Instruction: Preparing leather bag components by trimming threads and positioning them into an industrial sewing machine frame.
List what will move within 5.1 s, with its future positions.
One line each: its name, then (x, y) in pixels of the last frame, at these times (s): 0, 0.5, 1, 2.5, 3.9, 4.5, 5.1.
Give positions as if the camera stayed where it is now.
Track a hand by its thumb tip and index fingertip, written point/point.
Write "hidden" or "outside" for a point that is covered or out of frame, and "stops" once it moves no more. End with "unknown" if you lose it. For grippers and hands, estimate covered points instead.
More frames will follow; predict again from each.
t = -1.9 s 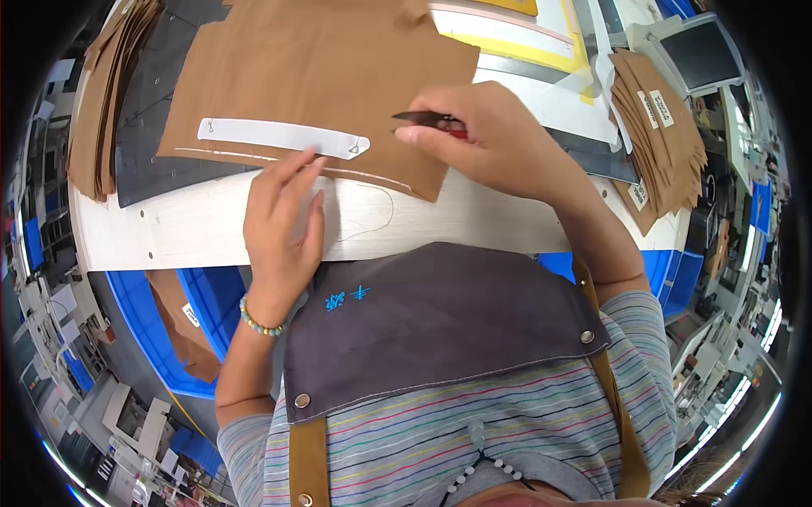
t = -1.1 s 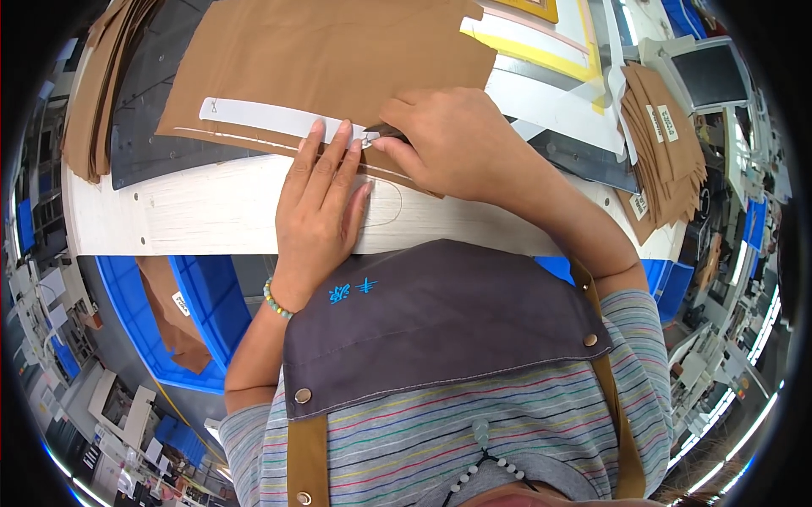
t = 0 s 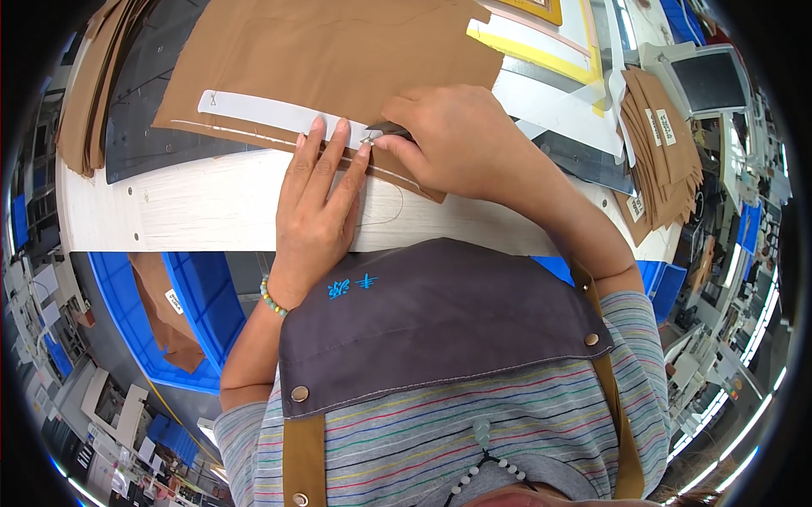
brown fabric panel with label: (332, 67) (332, 67) (332, 67) (375, 76) (407, 105) (421, 109) (478, 49)
thread snips with red handle: (391, 128) (392, 127) (390, 128) (453, 140) (555, 208) (467, 203) (537, 187)
left hand: (354, 175)/(365, 146) (357, 177)/(357, 142) (357, 177)/(360, 143) (369, 180)/(371, 136) (370, 177)/(390, 143) (394, 180)/(417, 152) (281, 52)/(280, 26)
right hand: (389, 143)/(395, 125) (392, 140)/(401, 124) (387, 141)/(398, 128) (424, 152)/(455, 151) (510, 263)/(511, 229) (440, 214)/(457, 203) (617, 153)/(626, 167)

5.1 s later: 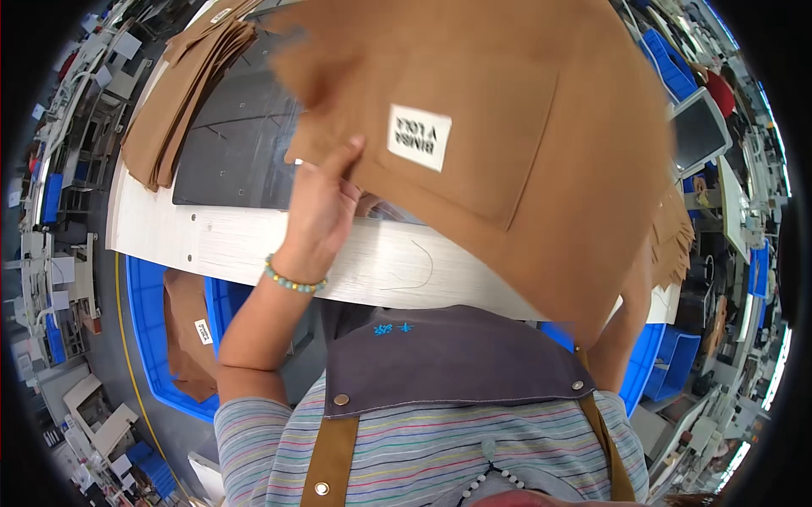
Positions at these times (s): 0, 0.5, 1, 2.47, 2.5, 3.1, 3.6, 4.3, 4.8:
brown fabric panel with label: (488, 146) (436, 169) (440, 171) (453, 176) (453, 178) (446, 171) stops
thread snips with red handle: (527, 244) (576, 227) (576, 227) (587, 238) (588, 239) (413, 155) (405, 155) stops
left hand: (357, 136)/(354, 115) (337, 146)/(364, 135) (349, 149)/(373, 142) (368, 145)/(379, 139) (369, 146)/(379, 139) (358, 147)/(376, 155) (358, 145)/(375, 152) (359, 144)/(375, 156) (359, 142)/(373, 159)
right hand: (597, 218)/(608, 229) (547, 180)/(552, 169) (374, 154)/(370, 142) (587, 258)/(601, 239) (588, 259)/(602, 240) (394, 158)/(408, 172) (389, 161)/(395, 165) stops

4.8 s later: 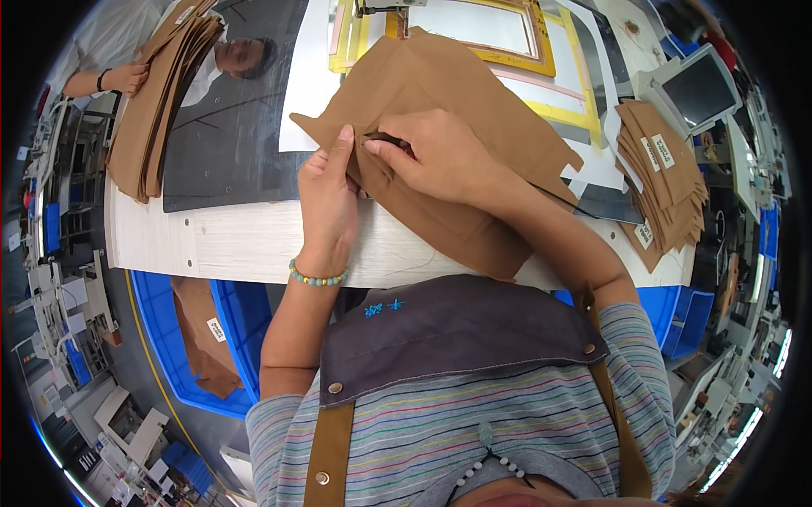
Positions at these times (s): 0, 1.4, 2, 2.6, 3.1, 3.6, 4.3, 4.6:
brown fabric panel with label: (441, 147) (458, 155) (455, 152) (453, 148) (438, 161) (432, 160) (426, 163) (421, 158)
thread snips with red handle: (391, 141) (400, 161) (395, 143) (401, 145) (394, 192) (433, 107) (427, 80) (445, 83)
left hand: (341, 126)/(359, 141) (352, 133)/(374, 144) (340, 132)/(365, 153) (363, 138)/(388, 146) (357, 124)/(385, 119) (357, 128)/(369, 116) (394, 78)/(394, 93) (397, 84)/(386, 94)
right hand: (377, 148)/(388, 147) (370, 166)/(395, 160) (374, 155)/(394, 144) (381, 153)/(409, 151) (376, 199)/(414, 188) (412, 107)/(442, 113) (415, 86)/(414, 66) (431, 89)/(430, 82)

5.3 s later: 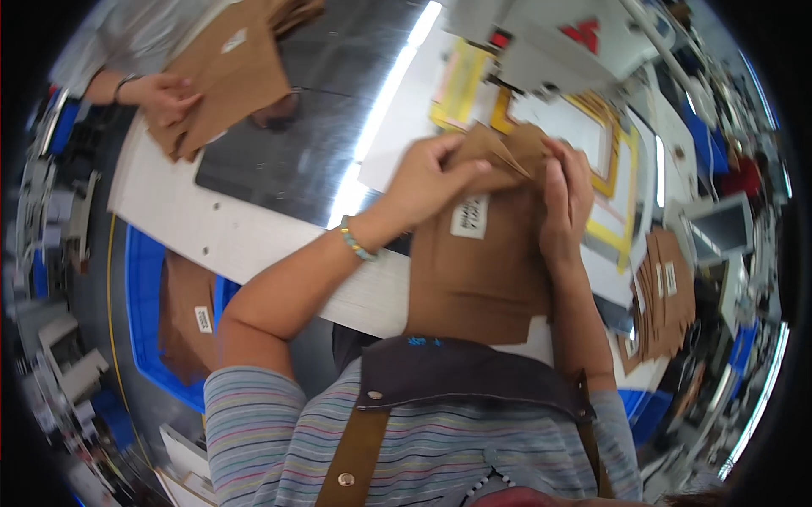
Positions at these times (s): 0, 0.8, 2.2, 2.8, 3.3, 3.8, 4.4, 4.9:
brown fabric panel with label: (485, 238) (498, 245) (500, 245) (486, 250) (495, 259) (501, 226) (500, 240) (500, 237)
thread snips with red handle: (527, 186) (509, 185) (507, 185) (519, 199) (543, 189) (571, 177) (533, 173) (533, 176)
left hand: (484, 169)/(484, 158) (477, 168)/(478, 163) (477, 163)/(480, 175) (495, 180)/(478, 201) (508, 184)/(499, 206) (481, 122)/(492, 135) (484, 155)/(481, 141) (487, 157)/(480, 145)
right hand: (549, 164)/(546, 143) (496, 183)/(500, 160) (495, 185)/(498, 168) (497, 190)/(502, 180) (503, 206)/(512, 205) (543, 157)/(551, 149) (510, 166)/(514, 158) (521, 179)/(527, 173)

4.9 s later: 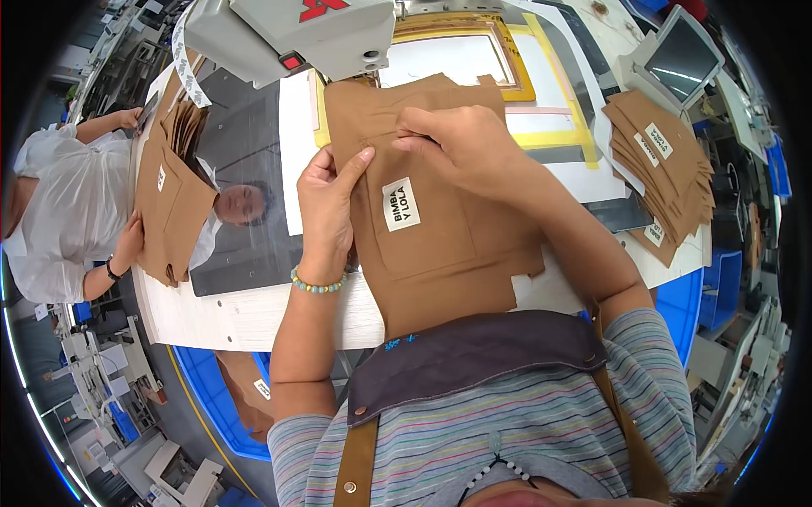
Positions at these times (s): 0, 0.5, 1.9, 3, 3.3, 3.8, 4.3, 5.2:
thread snips with red handle: (419, 137) (403, 145) (414, 140) (415, 142) (415, 142) (410, 156) (398, 243) (404, 144)
right hand: (405, 149)/(414, 137) (400, 150)/(407, 161) (397, 146)/(400, 150) (397, 146)/(411, 154) (398, 146)/(409, 153) (387, 167)/(408, 168) (387, 272)/(419, 244) (397, 153)/(409, 154)

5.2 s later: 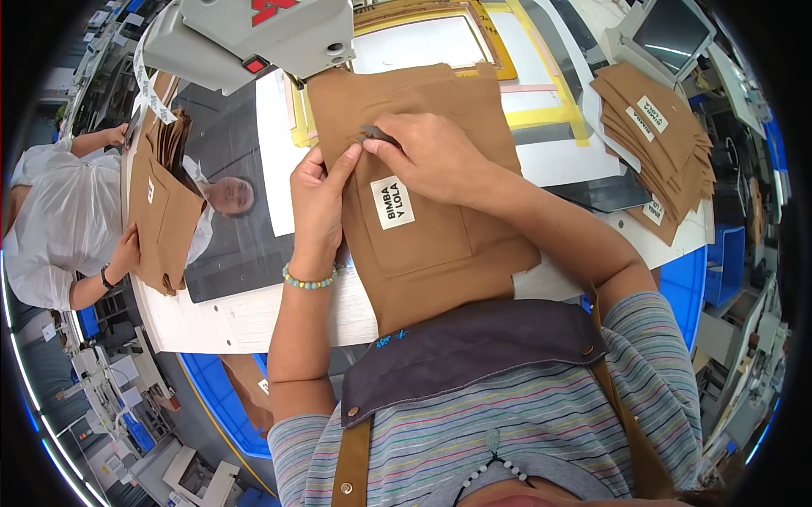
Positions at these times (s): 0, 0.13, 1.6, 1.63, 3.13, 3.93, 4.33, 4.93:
brown fabric panel with label: (424, 205) (424, 206) (424, 199) (422, 198) (411, 213) (443, 215) stops
thread snips with red handle: (381, 136) (383, 137) (402, 124) (400, 124) (419, 108) (382, 142) (384, 141) (376, 136)
brown fabric panel with label: (162, 218) (162, 218) (141, 241) (141, 241) (137, 248) (349, 259) (358, 248) (372, 233)
left hand: (353, 148)/(354, 138) (355, 150)/(356, 140) (181, 240)/(167, 235) (178, 245)/(164, 241) (130, 245)/(126, 246) (334, 159)/(331, 147) (334, 157)/(336, 150) (341, 156)/(341, 151)
right hand: (374, 145)/(388, 144) (374, 146)/(389, 145) (382, 130)/(385, 125) (382, 129)/(385, 125) (394, 123)/(383, 98) (353, 159)/(366, 159) (360, 154)/(377, 160) (360, 141)/(347, 163)

